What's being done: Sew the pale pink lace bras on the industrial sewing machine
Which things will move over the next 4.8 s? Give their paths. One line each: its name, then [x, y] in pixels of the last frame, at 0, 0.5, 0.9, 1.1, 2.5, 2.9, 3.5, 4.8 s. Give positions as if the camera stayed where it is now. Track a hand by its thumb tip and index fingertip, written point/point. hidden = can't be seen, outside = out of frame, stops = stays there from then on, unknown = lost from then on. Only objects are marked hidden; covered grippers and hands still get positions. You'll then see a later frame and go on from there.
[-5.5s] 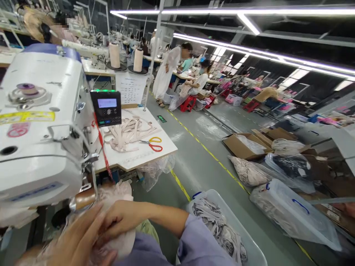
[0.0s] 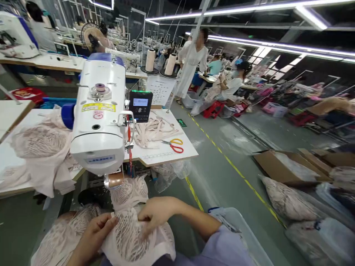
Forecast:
pale pink lace bra: [136, 238] [114, 213] [111, 193] [111, 192] [121, 191] [123, 210] [118, 208] [112, 226]
left hand: [118, 218]/[113, 231] [115, 194]/[109, 203] [106, 179]/[103, 184] [107, 178]/[105, 183] [133, 218]/[135, 203] [135, 224]/[125, 232] [124, 205]/[124, 215] [133, 222]/[127, 231]
right hand: [135, 242]/[144, 224] [124, 190]/[130, 195] [119, 178]/[121, 178] [119, 177]/[122, 177] [145, 205]/[148, 210] [137, 219]/[135, 222] [130, 216]/[128, 222] [145, 225]/[136, 216]

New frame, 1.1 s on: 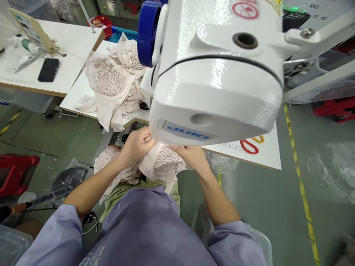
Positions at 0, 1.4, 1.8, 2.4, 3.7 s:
pale pink lace bra: [163, 161] [179, 171] [176, 196] [164, 181] [160, 205]
left hand: [155, 138]/[152, 142] [177, 201]/[188, 191] [170, 196]/[158, 195] [163, 172]/[159, 178] [168, 193]/[160, 195]
right hand: [169, 144]/[169, 144] [189, 188]/[187, 191] [174, 195]/[171, 194] [165, 184]/[160, 184] [186, 212]/[173, 189]

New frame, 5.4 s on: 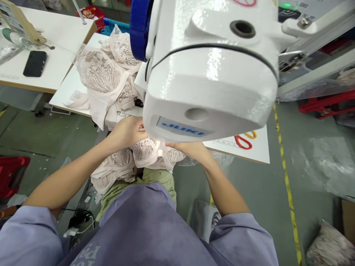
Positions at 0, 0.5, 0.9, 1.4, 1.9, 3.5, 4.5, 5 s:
pale pink lace bra: [155, 152] [153, 152] [158, 153] [162, 175] [158, 160] [159, 154] [153, 156] [153, 157]
pale pink lace bra: [114, 168] [114, 168] [114, 168] [114, 168] [114, 168] [114, 168] [107, 171] [94, 176]
right hand: [164, 144]/[163, 138] [172, 141]/[171, 132] [180, 152]/[172, 148] [171, 175]/[169, 178] [163, 146]/[176, 157] [175, 154]/[174, 161] [153, 168]/[157, 153] [114, 168]/[109, 159]

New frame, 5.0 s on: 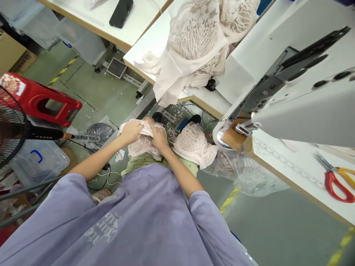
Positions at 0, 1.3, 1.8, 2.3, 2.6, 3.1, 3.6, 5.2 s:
pale pink lace bra: [143, 134] [129, 149] [128, 190] [179, 200] [231, 190] outside outside hidden
left hand: [140, 133]/[142, 130] [142, 145]/[142, 150] [170, 164]/[172, 166] [207, 193]/[203, 189] [207, 172]/[199, 172] [235, 146]/[213, 146] [232, 120]/[225, 120] [249, 222]/[276, 216]
right hand: [151, 137]/[150, 127] [154, 156]/[157, 141] unknown

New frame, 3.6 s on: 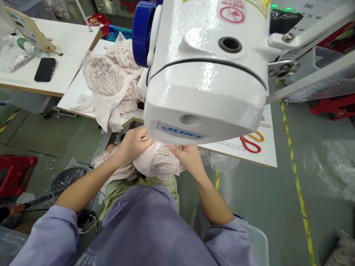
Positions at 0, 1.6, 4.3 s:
pale pink lace bra: [160, 159] hidden [198, 161]
left hand: [152, 139]/[149, 141] [185, 225]/[199, 207] unknown

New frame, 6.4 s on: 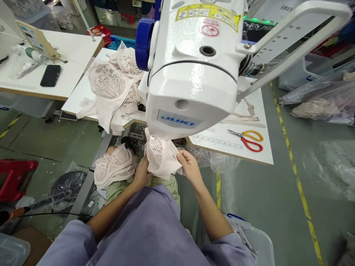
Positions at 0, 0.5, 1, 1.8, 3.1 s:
pale pink lace bra: [162, 155] [166, 163] [149, 159] [149, 159] hidden
pale pink lace bra: [114, 166] [114, 166] [111, 168] [170, 188] [158, 158]
left hand: [149, 167]/[151, 154] [135, 168]/[134, 162] [111, 179]/[107, 188] [170, 184]/[161, 189] [149, 136]/[141, 140]
right hand: [177, 154]/[175, 160] [195, 162]/[199, 167] [124, 185]/[124, 171] [170, 189]/[170, 175] [167, 165]/[157, 151]

